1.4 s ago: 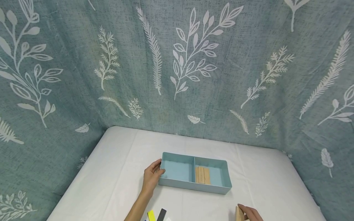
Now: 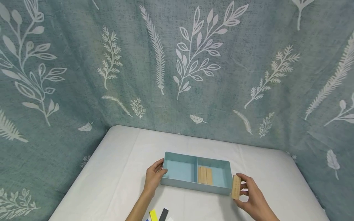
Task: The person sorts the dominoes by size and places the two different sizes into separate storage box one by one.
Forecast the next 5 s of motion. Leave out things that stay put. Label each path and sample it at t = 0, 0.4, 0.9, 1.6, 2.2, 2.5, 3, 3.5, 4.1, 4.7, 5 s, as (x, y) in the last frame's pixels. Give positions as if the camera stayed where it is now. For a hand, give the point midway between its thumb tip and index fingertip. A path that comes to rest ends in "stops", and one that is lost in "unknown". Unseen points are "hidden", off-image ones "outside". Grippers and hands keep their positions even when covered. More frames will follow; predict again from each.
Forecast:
large wooden domino: (236, 187) (231, 180) (223, 172) (217, 173) (215, 176) stops
right hand: (236, 184) (232, 176) (224, 169) (219, 171) (219, 173) stops

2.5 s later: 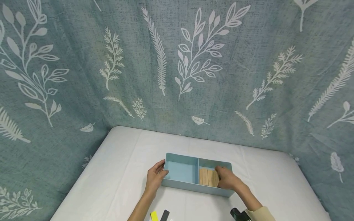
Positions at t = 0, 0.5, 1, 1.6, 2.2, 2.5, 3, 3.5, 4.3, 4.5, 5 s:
left hand: (171, 163) (171, 163) (171, 163) (171, 162) (164, 171) (161, 182) (169, 208) (178, 218) stops

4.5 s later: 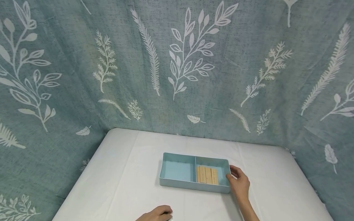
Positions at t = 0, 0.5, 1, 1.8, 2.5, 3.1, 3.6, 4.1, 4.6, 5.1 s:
small white domino: (170, 220) (171, 220) (171, 217) (172, 200) (179, 180) (180, 167) (186, 165) (190, 168) (191, 171) (191, 172)
left hand: (177, 219) (175, 220) (177, 214) (178, 197) (184, 178) (185, 165) (190, 164) (194, 167) (195, 170) (195, 171)

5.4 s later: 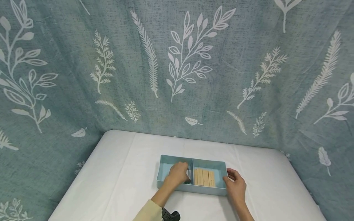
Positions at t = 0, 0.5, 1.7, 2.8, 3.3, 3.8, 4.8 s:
small black domino: (161, 218) (161, 218) (161, 218) (162, 217) (164, 217) (164, 213) (171, 215)

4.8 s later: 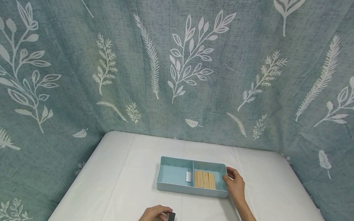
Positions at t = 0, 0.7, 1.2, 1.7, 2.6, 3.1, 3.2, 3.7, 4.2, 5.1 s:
small black domino: (171, 217) (169, 201) (171, 184) (179, 173) (183, 175) stops
left hand: (175, 213) (174, 197) (176, 182) (183, 170) (188, 172) (188, 173) (188, 173) (188, 174) (188, 173) (176, 172)

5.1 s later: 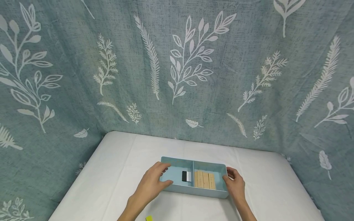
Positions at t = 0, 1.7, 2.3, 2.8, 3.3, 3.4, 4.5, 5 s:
small yellow domino: (149, 219) hidden hidden (152, 208) (155, 205) (155, 204) (169, 174) (179, 172)

